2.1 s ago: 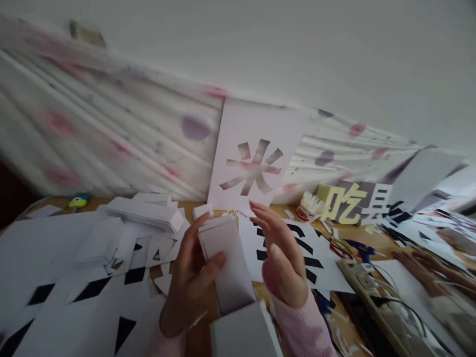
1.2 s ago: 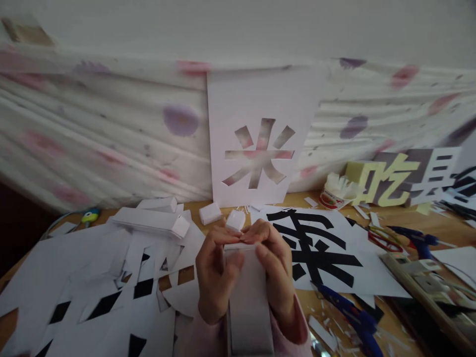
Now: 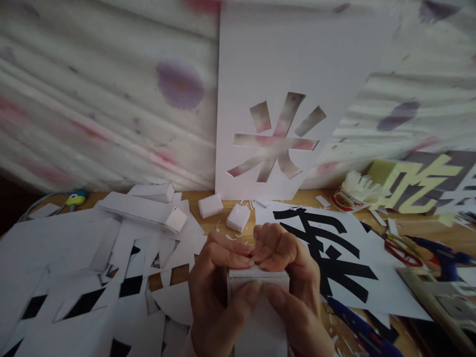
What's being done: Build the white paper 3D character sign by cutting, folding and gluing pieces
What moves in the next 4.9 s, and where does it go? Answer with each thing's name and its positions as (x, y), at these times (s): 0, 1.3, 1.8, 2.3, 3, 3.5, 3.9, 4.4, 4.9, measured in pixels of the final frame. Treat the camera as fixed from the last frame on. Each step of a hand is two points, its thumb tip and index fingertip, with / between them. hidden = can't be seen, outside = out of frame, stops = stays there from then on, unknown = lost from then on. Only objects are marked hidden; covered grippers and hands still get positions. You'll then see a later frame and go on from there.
white 3D paper character: (260, 327) (260, 323) (255, 322) (263, 301) (257, 309) hidden outside outside outside
left hand: (258, 280)/(247, 271) (262, 278)/(252, 269) (254, 278)/(244, 277) (216, 245)/(234, 248) (250, 246)/(231, 211) outside/(225, 263) outside outside outside
right hand: (269, 284)/(272, 283) (276, 278)/(273, 274) (269, 277)/(270, 273) (278, 246)/(277, 241) (263, 244)/(264, 225) outside outside outside outside

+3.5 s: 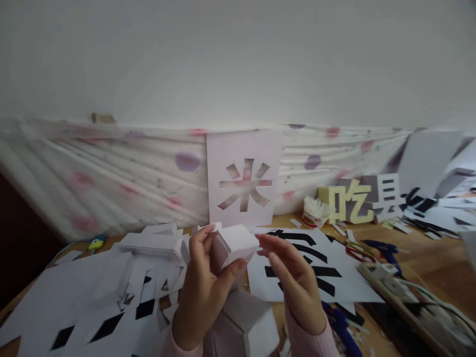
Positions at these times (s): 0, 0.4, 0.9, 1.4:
white 3D paper character: (237, 290) (185, 325) (195, 348) (201, 345)
left hand: (239, 257)/(214, 229) (245, 336)/(250, 309) outside outside
right hand: (271, 258)/(266, 242) (333, 351)/outside outside outside

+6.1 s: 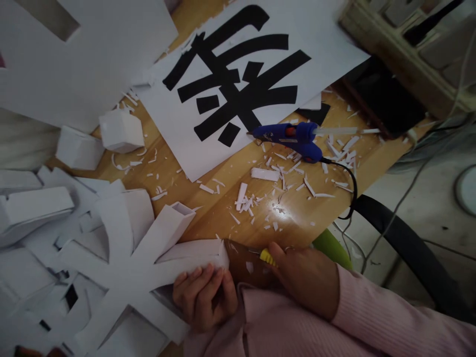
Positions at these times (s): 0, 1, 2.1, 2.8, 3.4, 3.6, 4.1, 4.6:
white 3D paper character: (131, 276) (123, 298) (120, 293) (122, 289) (121, 290) (120, 295) (125, 300) (132, 292)
yellow utility knife: (265, 257) (215, 227) (246, 249) (246, 248) (253, 254) (249, 255) (244, 258) (238, 258)
left hand: (222, 267)/(218, 274) (216, 278)/(205, 256) (217, 278)/(216, 270) (217, 276)/(215, 270) (216, 275)/(216, 271) (215, 276)/(207, 266) (217, 272)/(208, 260) (217, 270)/(210, 260)
right hand: (269, 261)/(274, 259) (220, 243)/(224, 240) (238, 259)/(253, 247) (236, 257)/(252, 249) (245, 262)/(258, 261) (238, 262)/(252, 260) (238, 265)/(251, 263) (234, 265)/(247, 262)

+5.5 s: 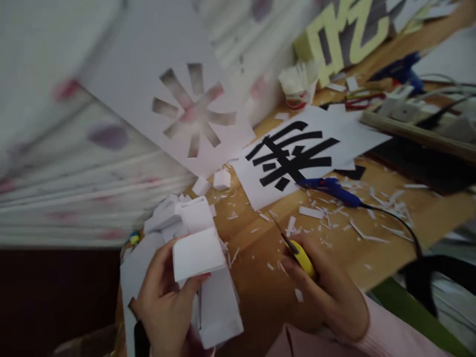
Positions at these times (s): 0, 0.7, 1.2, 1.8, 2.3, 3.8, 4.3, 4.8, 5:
white 3D paper character: (207, 273) (188, 290) (191, 278) (185, 283) (190, 301) (178, 307) (188, 284) (183, 287) (183, 291)
yellow utility knife: (296, 253) (237, 303) (246, 315) (243, 298) (273, 232) (233, 307) (223, 312) (229, 299) (231, 296)
left hand: (202, 262)/(176, 241) outside/(184, 266) (194, 293)/(188, 262) (204, 340)/(187, 267) (180, 320)/(191, 283) (200, 284)/(164, 286) (208, 273)/(178, 254) (205, 277)/(178, 258) (214, 285)/(177, 260)
right hand: (282, 256)/(283, 260) (217, 353)/(252, 305) outside/(255, 303) (226, 322)/(258, 290) (259, 240)/(280, 246) (206, 341)/(246, 303) (194, 350)/(239, 304) (204, 331)/(242, 297) (206, 320)/(245, 295)

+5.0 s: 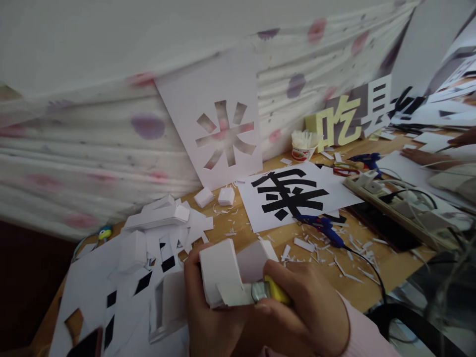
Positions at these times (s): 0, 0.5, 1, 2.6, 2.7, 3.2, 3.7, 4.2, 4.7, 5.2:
white 3D paper character: (217, 281) (219, 282) (218, 276) (213, 306) (207, 310) (205, 272) (210, 266) (216, 258) (204, 257) (214, 261)
yellow utility knife: (265, 291) (263, 269) (259, 249) (269, 243) (281, 228) (250, 286) (246, 268) (257, 264) (288, 240) (252, 261)
left hand: (250, 279)/(210, 252) (245, 276)/(212, 251) (240, 271)/(214, 246) (233, 296)/(203, 269) (231, 294)/(198, 273) (225, 249)/(195, 243) unknown
right hand: (254, 303)/(269, 297) (248, 280)/(269, 276) (250, 254)/(266, 256) (255, 250)/(282, 252) (265, 235)/(291, 244) (232, 301)/(250, 287) (228, 276)/(248, 271) (243, 271)/(256, 263) (282, 240)/(286, 252) (242, 266)/(250, 267)

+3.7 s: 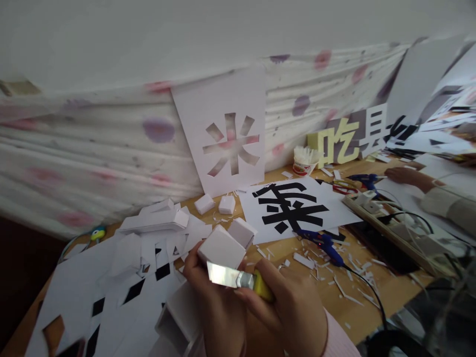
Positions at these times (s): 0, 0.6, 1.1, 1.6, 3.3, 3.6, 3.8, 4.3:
white 3D paper character: (214, 278) (220, 270) (209, 268) (218, 273) hidden hidden hidden (222, 276)
yellow utility knife: (253, 283) (263, 280) (293, 256) (257, 276) (264, 298) (284, 282) (270, 313) (298, 276)
right hand: (237, 291)/(252, 286) (250, 286)/(260, 278) (288, 255)/(290, 268) (249, 281)/(253, 281) (268, 292)/(266, 298) (277, 281)/(277, 297) (256, 342)/(255, 311) (267, 264)/(265, 279)

